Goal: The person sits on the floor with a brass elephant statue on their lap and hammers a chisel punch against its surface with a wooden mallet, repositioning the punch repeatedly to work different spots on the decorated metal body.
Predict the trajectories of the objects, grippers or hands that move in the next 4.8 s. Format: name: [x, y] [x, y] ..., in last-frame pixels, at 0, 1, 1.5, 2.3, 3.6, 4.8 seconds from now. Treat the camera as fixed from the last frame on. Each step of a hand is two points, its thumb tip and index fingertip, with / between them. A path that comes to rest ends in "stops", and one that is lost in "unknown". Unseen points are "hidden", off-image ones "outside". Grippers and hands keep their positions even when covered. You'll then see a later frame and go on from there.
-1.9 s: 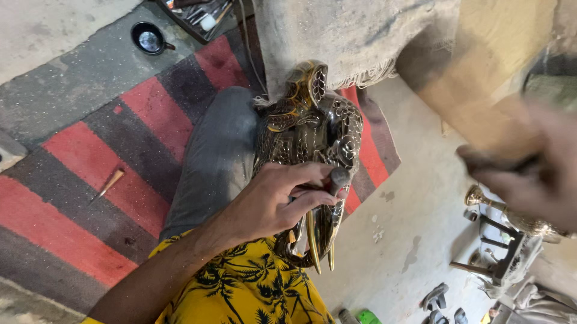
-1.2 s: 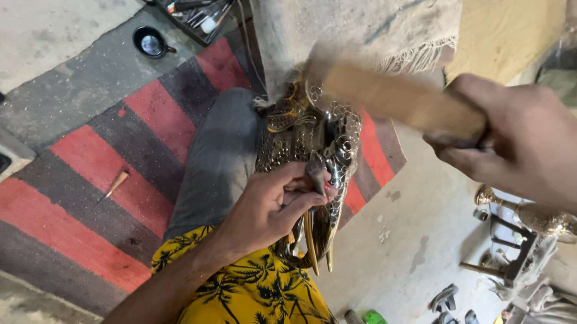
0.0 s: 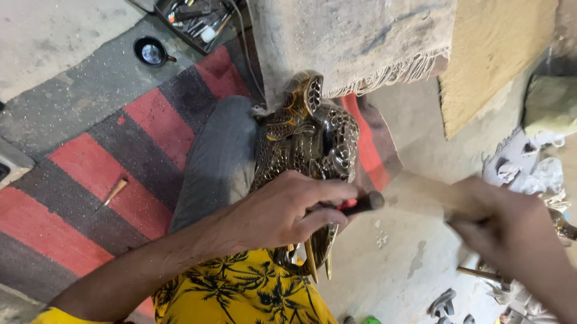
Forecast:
wooden mallet: [437, 198] [440, 231] [464, 265] [536, 232] [424, 183] [493, 126]
dark metal chisel punch: [361, 205] [362, 226] [357, 241] [343, 205] [338, 206] [342, 195]
left hand: [343, 222]/[358, 198] [341, 232]/[367, 216] [339, 241]/[375, 236] [336, 213]/[359, 198] [335, 222]/[343, 204] [337, 214]/[344, 185]
right hand: [451, 221]/[458, 200] [462, 250]/[474, 227] [475, 253]/[484, 238] [478, 240]/[489, 234] [488, 205]/[474, 194] [475, 197]/[476, 176]

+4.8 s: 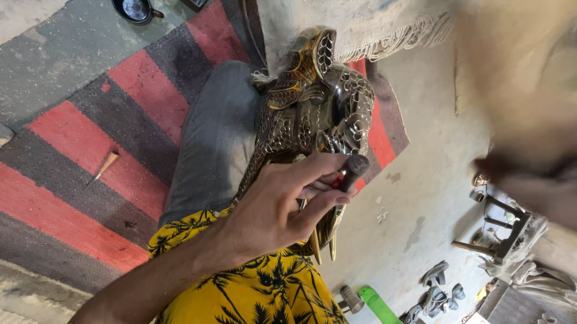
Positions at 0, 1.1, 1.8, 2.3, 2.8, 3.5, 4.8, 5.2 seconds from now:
wooden mallet: [518, 99] [530, 214] [458, 275] [454, 264] [524, 183] [549, 168] [404, 147] [465, 121]
dark metal chisel punch: [350, 175] [386, 211] [377, 252] [363, 249] [358, 187] [349, 189] [311, 175] [343, 177]
left hand: [344, 194]/[352, 163] [360, 217]/[389, 200] [336, 226]/[393, 248] [314, 219]/[377, 239] [338, 210]/[355, 182] [338, 210]/[350, 184] [315, 194]/[314, 173] [337, 199]/[342, 168]
right hand: [488, 177]/[491, 154] [488, 237]/[481, 223] [483, 247]/[505, 258] [469, 240]/[495, 239] [463, 227]/[469, 214] [494, 196]/[489, 184] [476, 179]/[471, 150] [468, 186]/[476, 159]

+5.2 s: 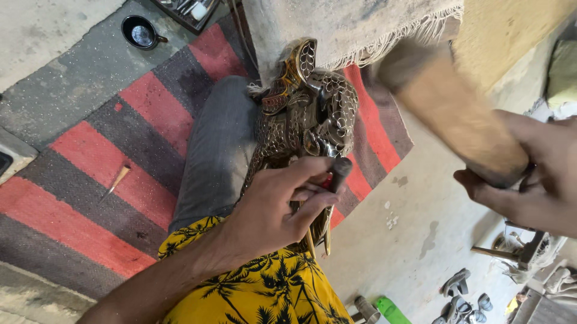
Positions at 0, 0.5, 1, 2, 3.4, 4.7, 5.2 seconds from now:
wooden mallet: [458, 117] [430, 177] [533, 204] [524, 275] [518, 223] [421, 77] [408, 118]
dark metal chisel punch: [336, 176] [331, 190] [373, 198] [373, 235] [352, 187] [312, 172] [321, 173]
left hand: [331, 197]/[334, 166] [342, 203]/[349, 181] [353, 214]/[369, 189] [348, 227]/[387, 230] [338, 209]/[357, 180] [320, 193]/[318, 175] [325, 194]/[325, 173]
right hand: [467, 181]/[472, 153] [468, 198]/[470, 176] [472, 212]/[481, 208] [470, 242]/[513, 238] [469, 232]/[487, 217] [450, 166]/[460, 132] [463, 166]/[463, 138]

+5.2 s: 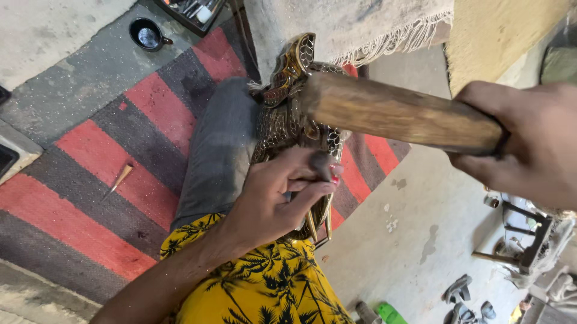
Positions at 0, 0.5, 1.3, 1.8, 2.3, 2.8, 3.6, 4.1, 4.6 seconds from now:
wooden mallet: [406, 114] [538, 79] [514, 168] [493, 236] [432, 238] [468, 282] [472, 179] [505, 157] [388, 148]
dark metal chisel punch: [322, 167] [344, 162] [367, 180] [374, 205] [368, 219] [358, 241] [358, 188] [341, 190] [313, 177]
left hand: [326, 187]/[326, 166] [336, 184]/[340, 154] [346, 193]/[370, 163] [341, 198]/[390, 194] [338, 217]/[377, 206] [329, 214]/[373, 238] [339, 204]/[363, 173] [324, 203]/[347, 179] [311, 190]/[314, 164]
right hand: [460, 160]/[459, 132] [476, 145]/[480, 144] [451, 193]/[460, 195] [452, 223]/[468, 220] [417, 235]/[435, 225] [446, 241]/[453, 248] [453, 211]/[463, 209] [448, 185]/[457, 191] [444, 174]/[438, 147]

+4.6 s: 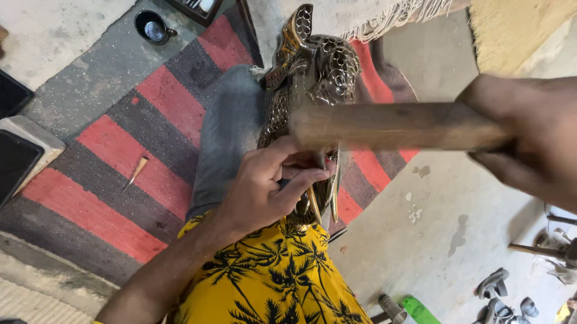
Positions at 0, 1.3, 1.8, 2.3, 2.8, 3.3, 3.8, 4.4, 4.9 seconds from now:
wooden mallet: [401, 127] [429, 143] [459, 171] [511, 220] [506, 254] [507, 273] [440, 229] [445, 172] [517, 145]
dark metal chisel punch: [319, 160] [354, 158] [371, 172] [383, 199] [380, 211] [374, 227] [376, 241] [359, 177] [347, 178]
left hand: [318, 174]/[320, 147] [343, 177]/[354, 149] [347, 186]/[363, 163] [345, 190]/[389, 186] [350, 210]/[394, 199] [337, 203]/[387, 216] [348, 206]/[391, 238] [335, 193]/[359, 164] [328, 190]/[352, 163]
right hand: [465, 152]/[458, 122] [447, 163]/[458, 150] [449, 191]/[465, 172] [453, 206]/[459, 211] [468, 233]/[486, 236] [446, 226]/[451, 234] [417, 226]/[445, 219] [398, 188]/[401, 185] [454, 182]/[461, 167]

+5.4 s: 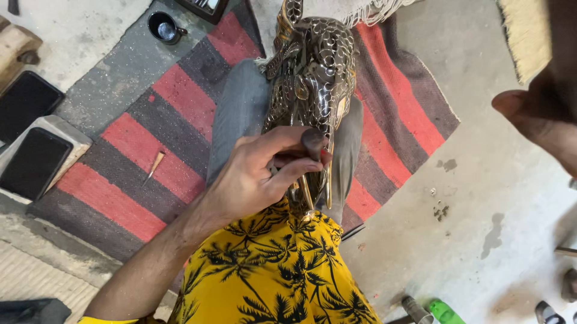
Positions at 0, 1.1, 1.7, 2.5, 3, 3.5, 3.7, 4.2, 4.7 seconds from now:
wooden mallet: [561, 59] [385, 74] [463, 81] [500, 161] [486, 222] [447, 253] [486, 280] [464, 244] [448, 168]
dark metal chisel punch: [313, 145] [291, 147] [332, 150] [364, 173] [378, 205] [369, 219] [363, 226] [404, 220] [360, 169]
left hand: [312, 166]/[318, 140] [306, 165]/[301, 141] [326, 171]/[327, 138] [328, 188]/[368, 164] [329, 186]/[378, 187] [335, 190]/[381, 212] [333, 192]/[374, 216] [359, 197]/[418, 196] [330, 184]/[356, 156]
right hand: [471, 122]/[472, 103] [450, 112]/[442, 78] [439, 143]/[447, 131] [446, 176]/[451, 178] [425, 211]/[433, 213] [415, 219]/[449, 230] [441, 229]/[467, 243] [400, 222]/[419, 218] [407, 186]/[412, 186]

